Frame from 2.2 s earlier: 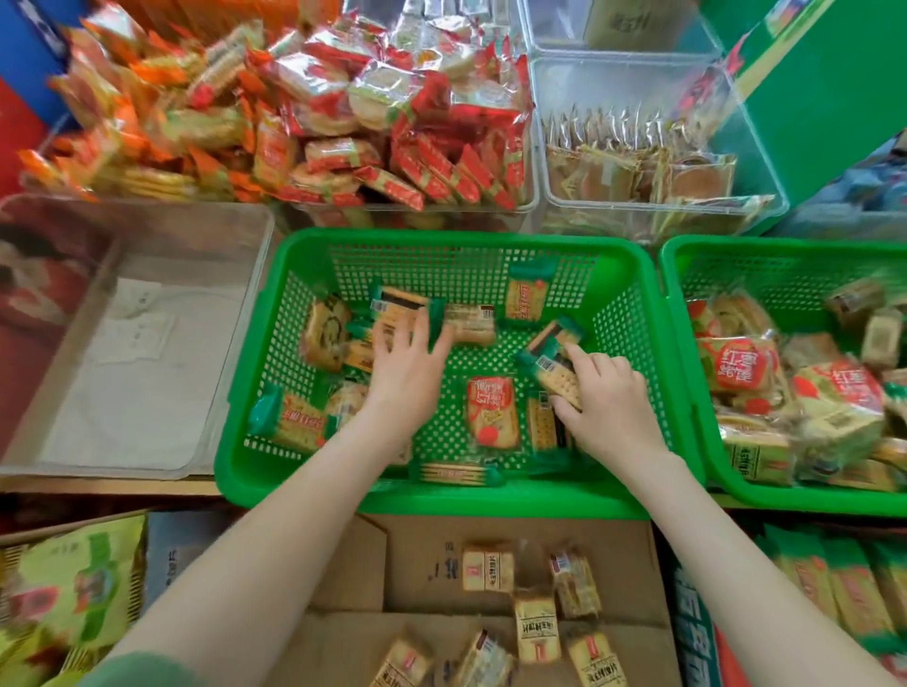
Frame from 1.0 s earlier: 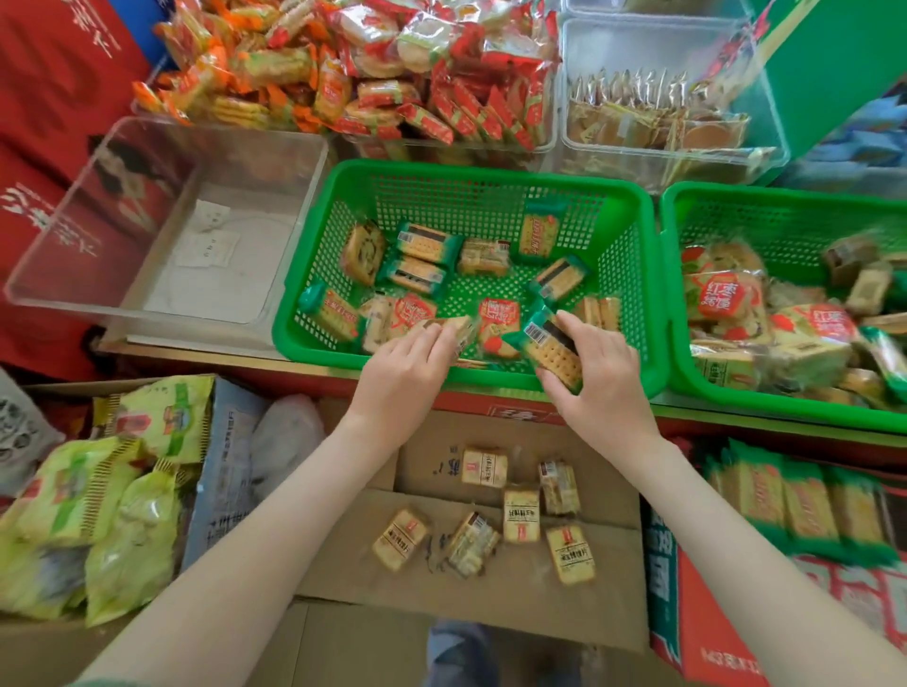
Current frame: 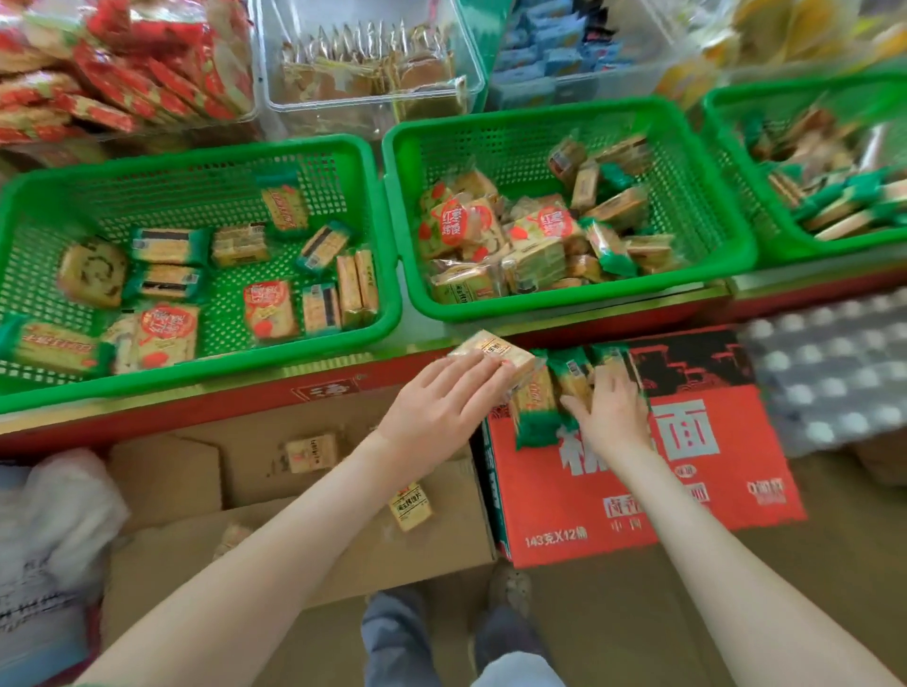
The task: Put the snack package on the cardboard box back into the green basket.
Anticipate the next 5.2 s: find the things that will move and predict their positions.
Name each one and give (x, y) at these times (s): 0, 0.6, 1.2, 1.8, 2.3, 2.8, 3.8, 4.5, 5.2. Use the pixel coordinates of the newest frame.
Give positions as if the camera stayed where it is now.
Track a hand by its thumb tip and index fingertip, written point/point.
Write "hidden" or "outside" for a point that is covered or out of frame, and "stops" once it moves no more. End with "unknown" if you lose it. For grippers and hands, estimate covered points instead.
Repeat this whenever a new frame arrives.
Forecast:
clear-wrapped toast packet: (496, 357) (468, 400) (452, 418) (438, 433) stops
red-label jujube toast packet: (166, 337) (166, 337) (166, 337) (170, 337) (190, 340) (145, 277) (743, 381) (805, 355) (803, 353)
red-label jujube toast packet: (269, 310) (269, 310) (269, 310) (263, 321) (276, 315) (264, 275) (802, 385) (829, 348) (838, 347)
left hand: (480, 387)/(500, 361) (463, 454)/(485, 421) (286, 450)/(301, 413) (162, 366)/(155, 299) (155, 362)/(196, 299) (148, 333)/(106, 239) (742, 426)/(749, 331) (798, 401)/(795, 352) (695, 324)/(681, 294)
right hand: (568, 393)/(595, 376) (481, 408)/(478, 389) (385, 410)/(387, 379) (268, 323)/(204, 285) (283, 334)/(238, 295) (263, 315)/(220, 251) (794, 420)/(791, 354) (861, 372)/(832, 332) (714, 300)/(698, 267)

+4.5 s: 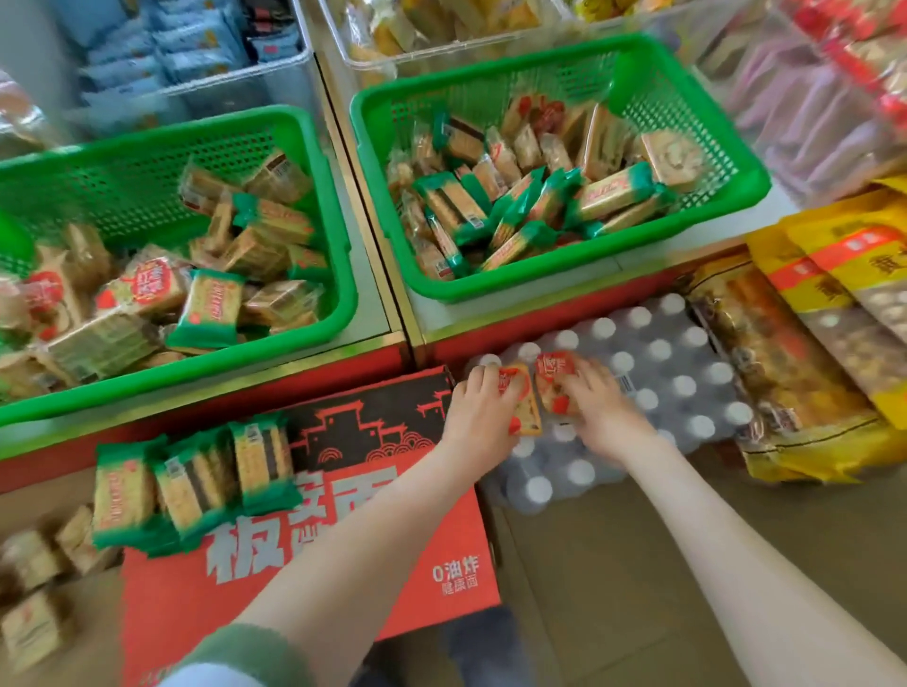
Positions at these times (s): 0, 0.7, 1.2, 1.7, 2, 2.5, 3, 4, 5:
green-edged cracker packet: outside outside outside outside outside outside outside (290, 481) outside
green-edged cracker packet: outside outside outside outside outside outside (70, 509) (226, 467) (226, 467)
left hand: (500, 459)/(506, 397) (186, 435)/(201, 386) outside outside outside outside outside (328, 509)/(309, 423) outside
right hand: (583, 413)/(557, 365) (226, 395)/(218, 350) outside outside outside outside (29, 553)/(43, 476) (341, 458)/(335, 443) outside

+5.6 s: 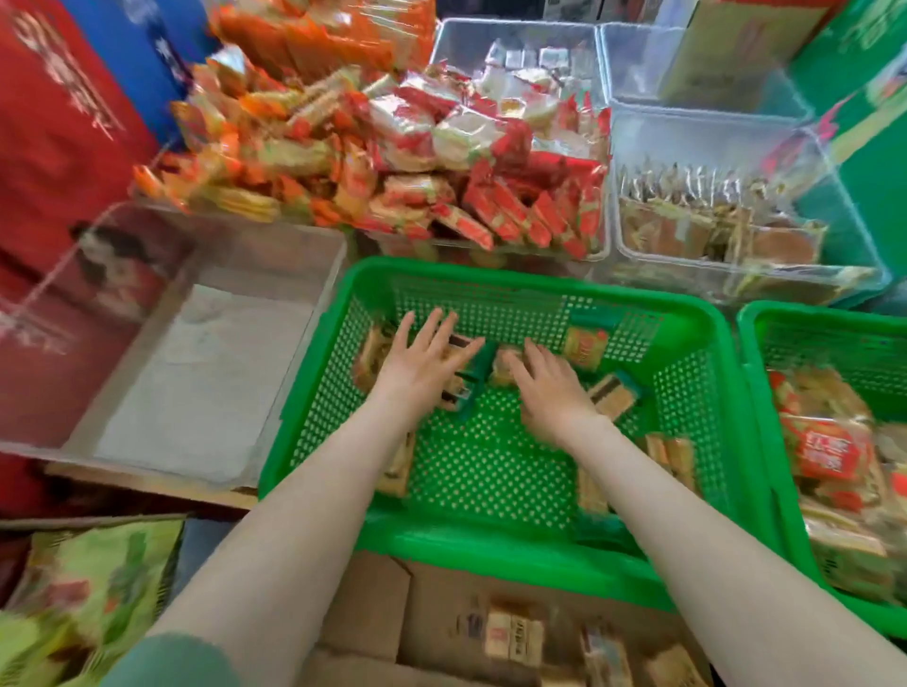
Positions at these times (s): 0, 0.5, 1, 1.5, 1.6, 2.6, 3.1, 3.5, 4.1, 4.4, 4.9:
green-edged cracker packet: (465, 353) (466, 355) (461, 452) (445, 620) (452, 656) outside outside outside stops
clear-wrapped toast packet: (506, 367) (525, 390) (560, 465) (550, 648) (540, 671) outside stops
green-edged cracker packet: (451, 394) (451, 394) (451, 394) (451, 394) (451, 394) (451, 394) (451, 394) (451, 394) (432, 396) (447, 389) (483, 393)
clear-wrapped swirl toast packet: (371, 358) (371, 358) (371, 358) (371, 358) (371, 358) (371, 358) (371, 358) (371, 358) (385, 348) (391, 343) (402, 326)
left hand: (449, 380)/(481, 327) (456, 395)/(467, 345) (464, 493)/(462, 433) (446, 686)/(431, 605) outside/(419, 632) outside outside (873, 605)/(831, 537) (399, 397)/(399, 346) (395, 382)/(400, 336) (390, 385)/(409, 324)
right hand: (532, 401)/(506, 341) (534, 407)/(517, 350) (559, 503)/(571, 440) outside/(563, 633) outside/(551, 644) outside outside outside (456, 435)/(434, 372) (461, 407)/(446, 357) (487, 433)/(455, 365)

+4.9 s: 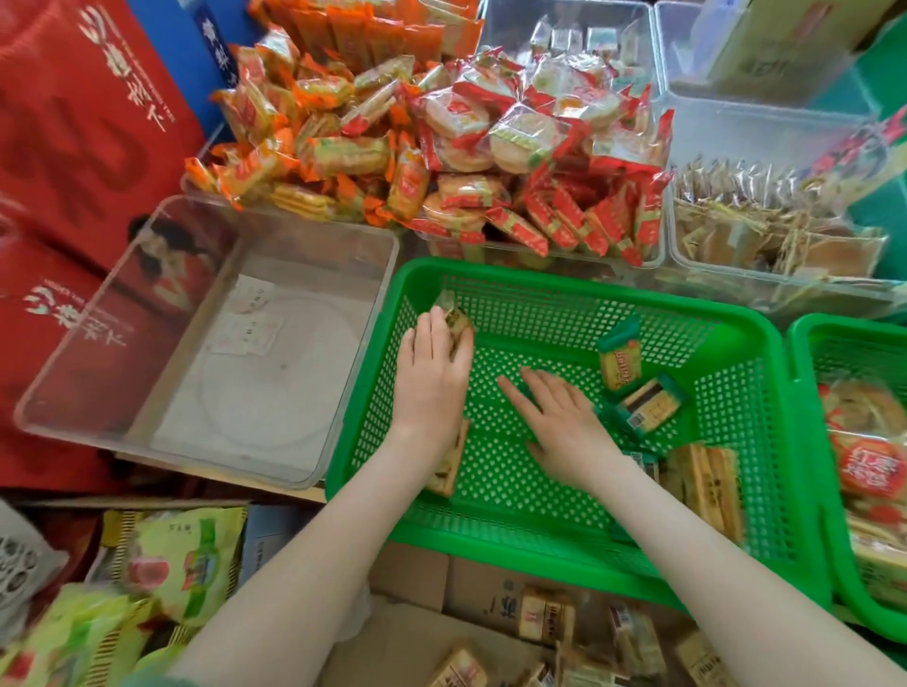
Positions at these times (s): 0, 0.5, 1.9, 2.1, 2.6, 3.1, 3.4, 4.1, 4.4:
green-edged cracker packet: (528, 396) (568, 404) (568, 404) (568, 404) (568, 404) (568, 404) (568, 404) (568, 404) (571, 416)
clear-wrapped swirl toast packet: (451, 327) (352, 395) outside outside outside outside stops
clear-wrapped swirl toast packet: (449, 459) (448, 462) outside outside outside outside stops
left hand: (440, 386)/(460, 327) (356, 456)/(358, 391) outside outside outside outside outside (539, 438)/(602, 404) (533, 424)/(595, 400)
right hand: (531, 435)/(503, 369) (476, 459)/(436, 410) outside outside outside outside outside (636, 477)/(652, 407) (652, 507)/(648, 436)

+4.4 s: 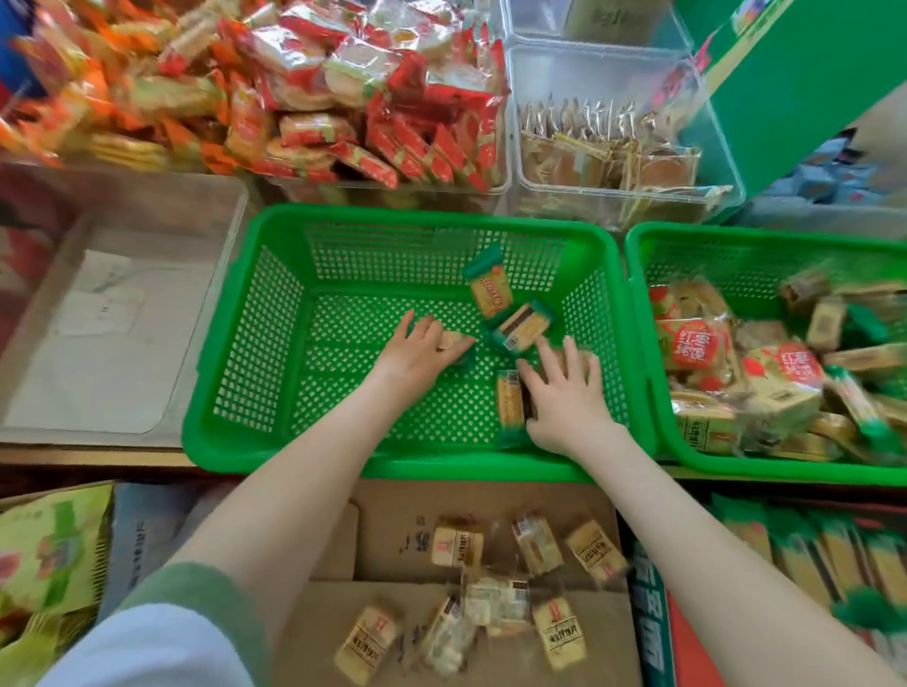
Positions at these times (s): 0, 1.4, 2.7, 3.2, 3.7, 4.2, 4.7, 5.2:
green-edged cracker packet: (453, 347) (408, 373) outside (906, 577) hidden hidden hidden hidden
red-label jujube toast packet: (581, 390) (517, 384) outside outside outside stops
red-label jujube toast packet: (513, 400) (513, 400) (513, 400) (513, 400) (513, 400) (513, 400) (466, 385) (535, 355)
green-edged cracker packet: (512, 404) hidden hidden hidden hidden hidden hidden (482, 421)
left hand: (416, 358)/(472, 327) (406, 427)/(412, 350) outside outside outside (747, 445)/(737, 401) (421, 408)/(444, 347) (479, 434)/(512, 368)
right hand: (527, 412)/(519, 351) (518, 425)/(522, 356) outside outside outside (794, 429)/(806, 365) (451, 418)/(464, 343) (536, 390)/(541, 314)

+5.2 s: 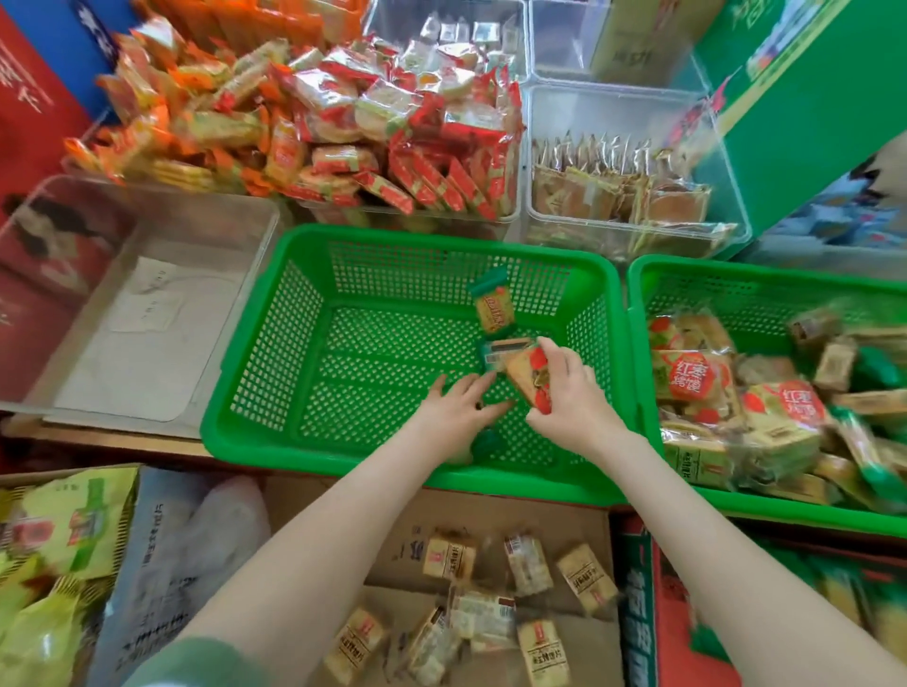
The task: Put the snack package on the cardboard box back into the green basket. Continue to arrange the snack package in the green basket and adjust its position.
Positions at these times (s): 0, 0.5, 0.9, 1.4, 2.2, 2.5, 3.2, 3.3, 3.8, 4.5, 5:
red-label jujube toast packet: (531, 375) (519, 381) (586, 355) outside outside outside hidden hidden hidden hidden outside
green-edged cracker packet: (479, 436) (449, 402) (433, 389) (433, 389) (433, 389) (433, 389) (433, 389) (433, 389) (424, 390) (577, 408) (906, 637)
green-edged cracker packet: (505, 351) (505, 351) (505, 351) (505, 351) (505, 351) (505, 351) (505, 351) (505, 351) (500, 354) (682, 370) outside
left hand: (474, 448)/(510, 387) (447, 429)/(470, 374) (520, 412)/(535, 360) (886, 564)/outside outside outside (742, 441)/(726, 406) (600, 409)/(596, 377) (424, 412)/(476, 380) (564, 439)/(576, 356) outside/(859, 539)
right hand: (530, 409)/(539, 337) (518, 409)/(527, 345) (574, 389)/(589, 317) outside outside outside (831, 469)/(818, 418) (712, 437)/(703, 382) (524, 376)/(493, 333) (699, 407)/(678, 349) outside

